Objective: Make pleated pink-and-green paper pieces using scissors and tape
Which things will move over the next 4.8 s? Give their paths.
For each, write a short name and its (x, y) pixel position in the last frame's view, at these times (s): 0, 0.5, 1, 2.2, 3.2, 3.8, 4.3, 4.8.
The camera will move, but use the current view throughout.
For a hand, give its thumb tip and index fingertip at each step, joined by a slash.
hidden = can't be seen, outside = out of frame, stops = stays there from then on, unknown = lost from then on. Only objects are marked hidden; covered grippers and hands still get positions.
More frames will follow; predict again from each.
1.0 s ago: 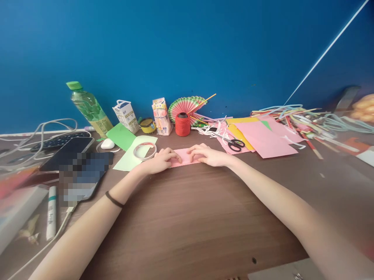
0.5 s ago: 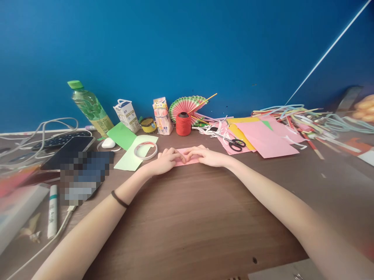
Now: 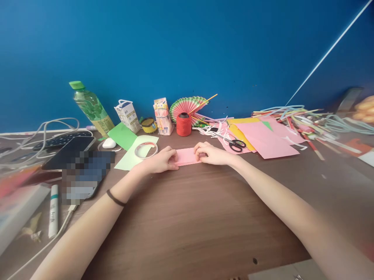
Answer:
pleated pink paper with green edges: (186, 157) (185, 152) (187, 161) (187, 163) (187, 163) stops
left hand: (177, 167)/(176, 163) (171, 149)/(173, 148) (171, 155)/(171, 156) (166, 156)/(170, 158) (170, 166)/(172, 168) (174, 165)/(180, 157) (176, 163)/(178, 161) (179, 161)/(178, 164)
right hand: (203, 159)/(200, 164) (202, 152)/(199, 152) (200, 152)/(198, 153) (206, 155)/(199, 156) (203, 163)/(199, 160) (201, 164)/(192, 155) (201, 161)/(196, 159) (192, 158)/(191, 156)

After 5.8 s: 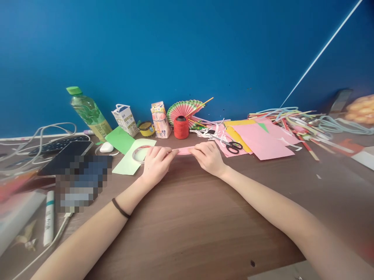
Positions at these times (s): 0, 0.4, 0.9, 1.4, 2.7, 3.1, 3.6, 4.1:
pleated pink paper with green edges: (183, 152) (183, 156) (184, 158) stops
left hand: (170, 155)/(176, 152) (177, 160)/(179, 159) (175, 158)/(177, 162) (174, 160)/(175, 161) (173, 164)/(181, 163) (172, 163)/(185, 164) (173, 165)/(179, 166) (173, 166)/(174, 165)
right hand: (195, 153)/(187, 151) (191, 159)/(190, 160) (192, 158)/(188, 159) (192, 159)/(193, 160) (192, 160)/(192, 161) (192, 159)/(188, 161) (193, 161)/(189, 166) (190, 163)/(188, 164)

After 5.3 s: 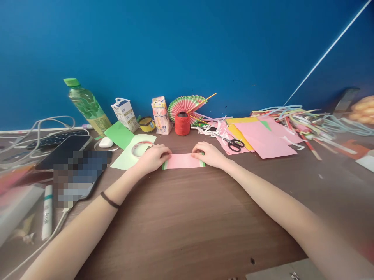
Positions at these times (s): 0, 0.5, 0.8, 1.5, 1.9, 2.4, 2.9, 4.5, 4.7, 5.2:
left hand: (170, 155)/(170, 158) (170, 157)/(170, 159) (168, 158)/(171, 158) (167, 158)/(171, 159) (167, 158)/(170, 160) (163, 158)/(169, 159) (168, 164)/(172, 166) (178, 163)/(176, 166) (180, 162)/(177, 161) (179, 162)/(178, 162)
right hand: (192, 155)/(195, 156) (194, 156)/(195, 157) (198, 156)/(196, 156) (203, 155)/(198, 157) (202, 155)/(199, 158) (204, 155)/(198, 157) (201, 159)/(196, 161) unknown

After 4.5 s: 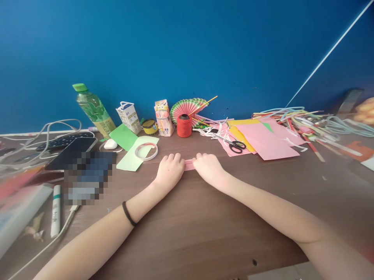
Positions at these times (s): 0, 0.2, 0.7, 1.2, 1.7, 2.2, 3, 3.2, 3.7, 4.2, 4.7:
pleated pink paper with green edges: (189, 165) (189, 164) (188, 165) (187, 162) (185, 152) (185, 156) stops
left hand: (180, 164)/(178, 167) (182, 163)/(179, 163) (182, 163)/(180, 164) (181, 160)/(179, 161) (174, 152)/(171, 154) (172, 155)/(172, 157) (172, 157)/(172, 159) (172, 157)/(172, 159) (171, 156)/(175, 158) (172, 159)/(182, 159) (173, 160)/(175, 162)

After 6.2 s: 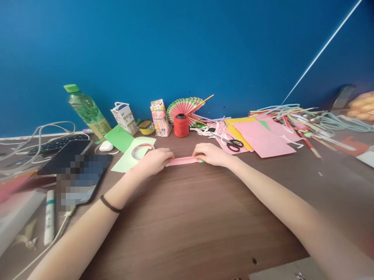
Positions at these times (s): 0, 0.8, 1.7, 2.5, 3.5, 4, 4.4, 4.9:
pleated pink paper with green edges: (183, 161) (183, 160) (183, 161) (183, 161) (184, 161) (183, 162) (182, 159) (179, 153)
left hand: (168, 159)/(170, 164) (165, 160)/(168, 163) (164, 164)/(169, 167) (169, 171)/(180, 160) (179, 163)/(175, 166) (177, 162)/(175, 165) (180, 161)/(177, 163) (167, 152)/(173, 153)
right hand: (198, 157)/(197, 162) (204, 156)/(195, 159) (201, 162)/(194, 163) (198, 166)/(185, 158) (190, 160)/(192, 161) (187, 162)/(186, 160) (187, 158)/(186, 159) (189, 151)/(185, 152)

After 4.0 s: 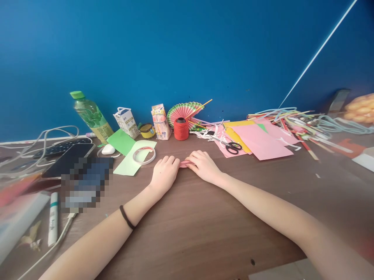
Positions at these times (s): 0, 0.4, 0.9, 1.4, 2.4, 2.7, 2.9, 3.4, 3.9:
pleated pink paper with green edges: (183, 164) (182, 162) (179, 156) (178, 149) (171, 143) stops
left hand: (177, 164)/(176, 167) (180, 163)/(178, 165) (168, 155)/(173, 156) (161, 154)/(170, 151) (170, 158)/(172, 152) stops
right hand: (187, 164)/(186, 162) (187, 160)/(186, 161) (189, 154)/(185, 155) (192, 145)/(189, 145) (198, 138)/(199, 138) (230, 135)/(233, 131) (230, 139)/(235, 135) (237, 140)/(237, 136) (236, 139)/(232, 136)

